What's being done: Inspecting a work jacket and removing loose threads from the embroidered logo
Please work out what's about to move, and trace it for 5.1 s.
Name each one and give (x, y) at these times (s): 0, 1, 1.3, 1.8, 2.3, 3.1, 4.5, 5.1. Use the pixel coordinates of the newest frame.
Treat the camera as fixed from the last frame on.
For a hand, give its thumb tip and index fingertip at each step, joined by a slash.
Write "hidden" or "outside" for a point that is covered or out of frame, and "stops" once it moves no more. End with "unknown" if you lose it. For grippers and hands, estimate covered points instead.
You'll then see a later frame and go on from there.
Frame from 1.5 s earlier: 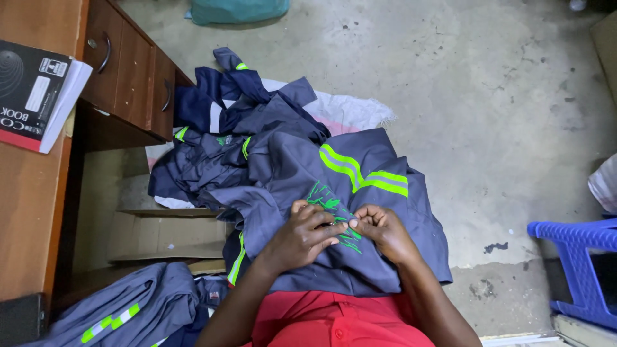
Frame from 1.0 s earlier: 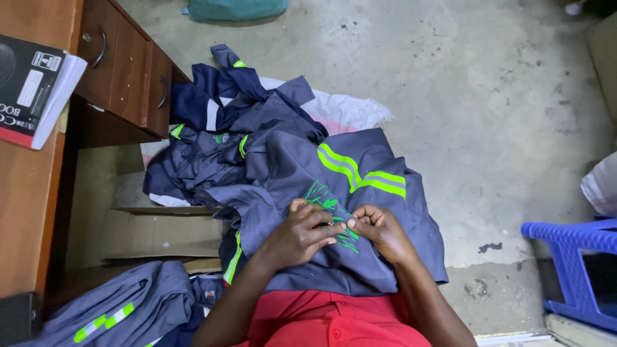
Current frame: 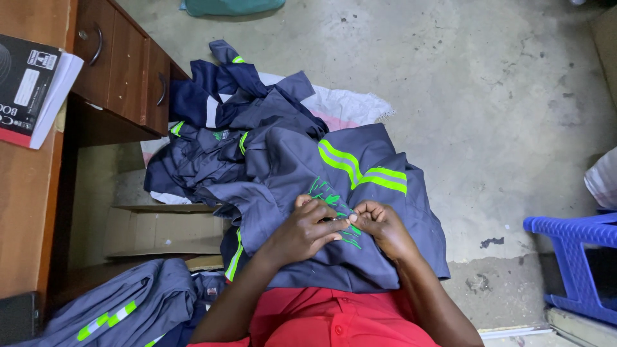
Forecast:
left hand: (340, 237)/(348, 226) (342, 232)/(346, 225) (338, 238)/(342, 226) (336, 236)/(343, 225) (338, 238)/(344, 227) (340, 234)/(343, 227) (330, 235)/(329, 218) (332, 235)/(332, 218)

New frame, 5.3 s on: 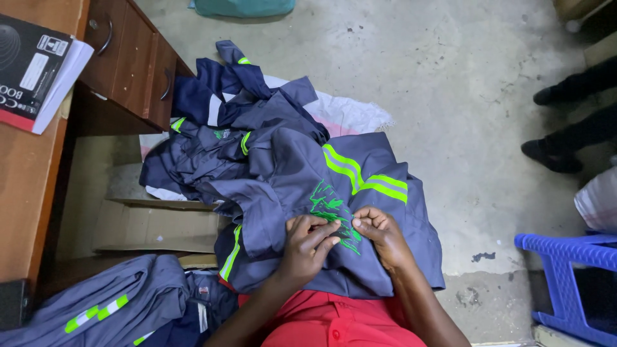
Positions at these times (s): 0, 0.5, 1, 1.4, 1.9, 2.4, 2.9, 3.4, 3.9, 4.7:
small thread snips: hidden hidden hidden hidden hidden (322, 253) (335, 253) (340, 246) (336, 244) (339, 240)
left hand: (338, 241)/(339, 224) (336, 233)/(338, 219) (338, 233)/(341, 222) (333, 231)/(335, 219) (338, 238)/(336, 222) (340, 252)/(332, 235) (346, 255)/(341, 238) (348, 254)/(340, 236) (345, 253)/(340, 237) (343, 251)/(340, 238)

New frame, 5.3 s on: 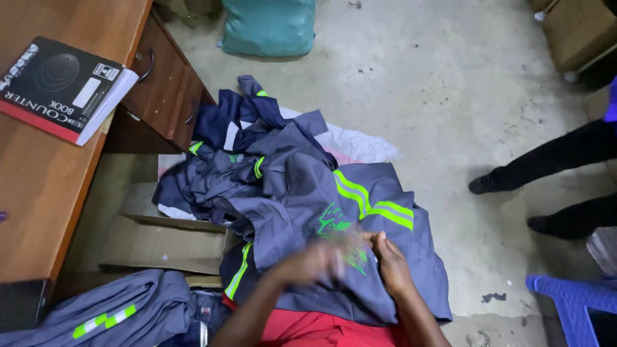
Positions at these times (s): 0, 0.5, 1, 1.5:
grey work jacket with green logo and reflective stripes: (339, 222) (336, 231) (331, 233) (327, 241)
left hand: (338, 253)/(354, 253) (269, 198)/(264, 179) (304, 220)/(306, 215) (257, 236)/(261, 229)
right hand: (383, 234)/(359, 240) (341, 293)/(338, 274) (377, 216)/(387, 200) (395, 230)/(397, 232)

